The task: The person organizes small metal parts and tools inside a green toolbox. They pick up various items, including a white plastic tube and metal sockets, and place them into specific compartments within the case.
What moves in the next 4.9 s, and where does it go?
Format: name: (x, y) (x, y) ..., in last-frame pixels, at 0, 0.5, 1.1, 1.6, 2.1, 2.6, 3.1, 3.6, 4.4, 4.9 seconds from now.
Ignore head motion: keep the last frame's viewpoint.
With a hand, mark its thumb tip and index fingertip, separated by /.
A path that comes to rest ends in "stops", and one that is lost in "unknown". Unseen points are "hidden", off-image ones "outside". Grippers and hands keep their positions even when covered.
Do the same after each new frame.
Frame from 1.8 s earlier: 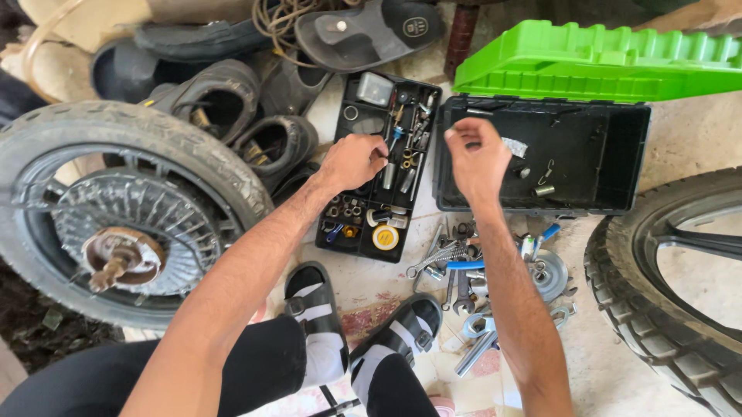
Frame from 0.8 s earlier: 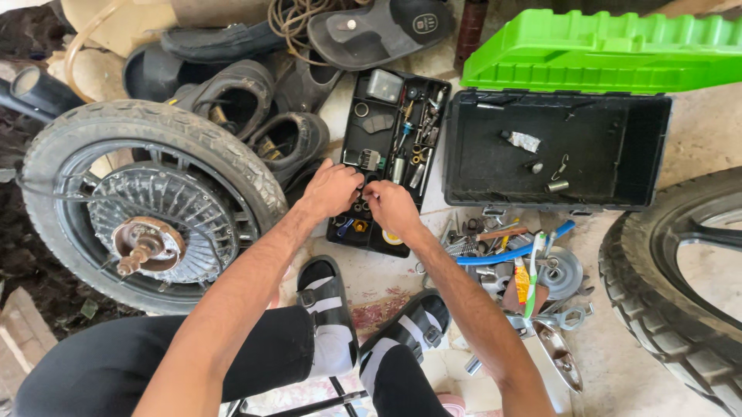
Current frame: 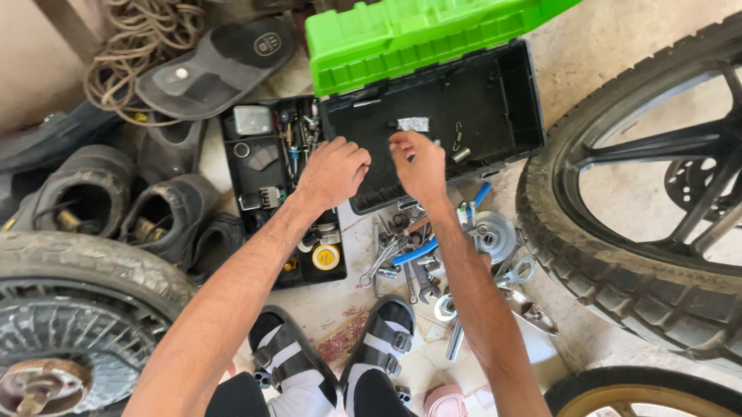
small metal nut: hidden hidden hidden hidden hidden hidden (480, 107) (425, 107) (354, 138) (329, 135)
small dark metal bolt: hidden hidden hidden hidden hidden hidden hidden (410, 112) (309, 122) (304, 111)
left hand: (364, 171)/(362, 168) (406, 152)/(417, 138) (412, 150)/(430, 135) (409, 146)/(426, 132) (409, 149)/(431, 132) (412, 151)/(425, 132) (414, 151)/(425, 131) (422, 122)/(419, 105) (315, 129)/(312, 118) (304, 115)/(301, 107)
right hand: (394, 145)/(394, 138) (459, 131)/(458, 108) (443, 99)/(448, 75) (446, 105)/(450, 90) (474, 106)/(483, 97) (481, 120)/(491, 112) (477, 110)/(483, 99) (427, 107)/(423, 101) (352, 138)/(352, 129) (329, 134)/(329, 127)

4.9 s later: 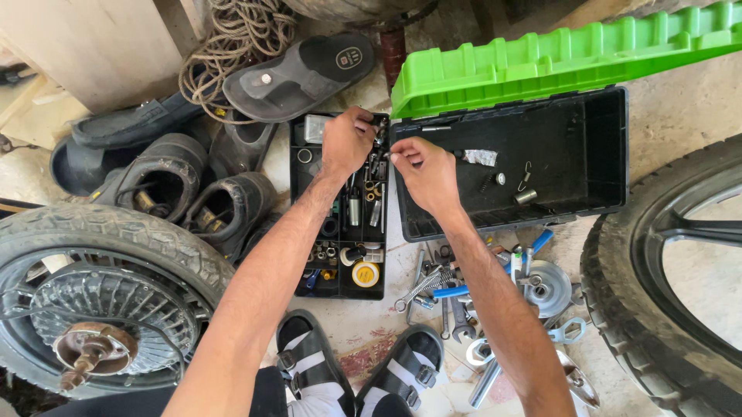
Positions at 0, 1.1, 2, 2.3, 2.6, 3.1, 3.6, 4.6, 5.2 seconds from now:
crumpled white tube with black cap: (479, 156) (468, 152) (465, 166) (488, 168) (502, 178) (486, 235) (479, 252) hidden (501, 258)
left hand: (370, 129)/(369, 120) (427, 167)/(432, 153) (429, 150)/(431, 143) (427, 154)/(430, 146) (430, 170)/(435, 152) (438, 190)/(447, 161) (455, 200)/(459, 185) (479, 267)/(485, 257) (494, 197)/(504, 184)
right hand: (394, 156)/(395, 148) (469, 156)/(471, 137) (460, 160)/(471, 150) (490, 157)/(496, 148) (506, 162)/(509, 149) (489, 216)/(497, 208) (483, 243)/(487, 239) (519, 191)/(526, 188) (513, 192)/(531, 158)

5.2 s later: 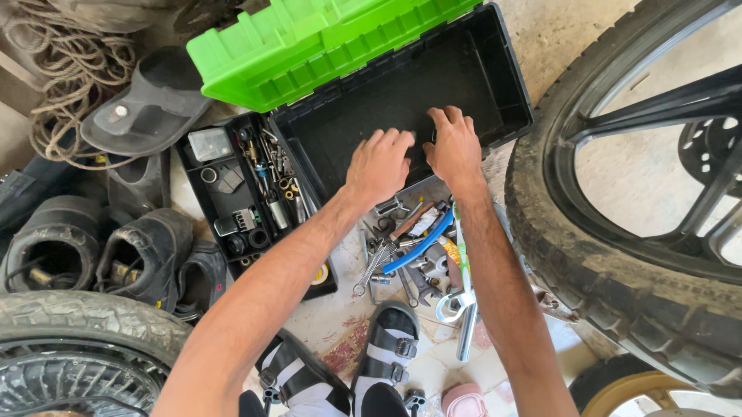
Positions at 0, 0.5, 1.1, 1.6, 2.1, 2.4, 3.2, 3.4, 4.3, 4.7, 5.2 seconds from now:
cylindrical metal socket: hidden hidden hidden hidden hidden hidden (446, 199) (451, 219) hidden hidden hidden
small hooked metal spring: (435, 134) (430, 117) (442, 113) hidden hidden hidden hidden hidden hidden hidden hidden
left hand: (406, 163)/(409, 147) (398, 151)/(412, 136) (401, 162)/(398, 153) (419, 190)/(421, 180) (416, 222)/(425, 212) (415, 235)/(416, 217) (415, 243)/(408, 226) (415, 244)/(411, 225) (413, 244)/(410, 224) (416, 244)/(411, 227) (417, 178)/(413, 171)
right hand: (428, 150)/(431, 110) (428, 153)/(428, 133) (433, 149)/(434, 129) (432, 138)/(435, 112) (433, 135)/(428, 119) (430, 131)/(430, 119) (437, 189)/(439, 186) (440, 207)/(443, 204) (421, 238)/(425, 221) (423, 234)/(425, 217) (439, 131)/(444, 114)

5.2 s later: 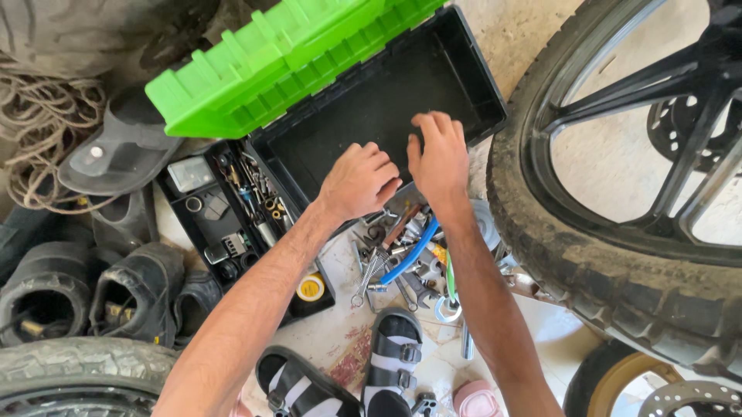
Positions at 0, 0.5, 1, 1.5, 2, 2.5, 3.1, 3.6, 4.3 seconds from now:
green and white toothbrush: (450, 273) (450, 273) (450, 273) (450, 273) (450, 273) (450, 273) (450, 273) (455, 262) (417, 209)
left hand: (397, 186)/(392, 179) (378, 134)/(377, 97) (385, 130)/(382, 87) (382, 149)/(379, 117) (384, 189)/(383, 173) (405, 225)/(415, 204) (418, 253)/(423, 243) (427, 247)/(432, 237) (360, 197)/(353, 195)
right hand: (414, 138)/(416, 121) (416, 88)/(422, 46) (417, 101)/(420, 68) (419, 106)/(418, 80) (415, 174)/(405, 162) (432, 233)/(428, 221) (470, 256)/(468, 240) (443, 248)/(454, 247) (407, 196)/(405, 180)

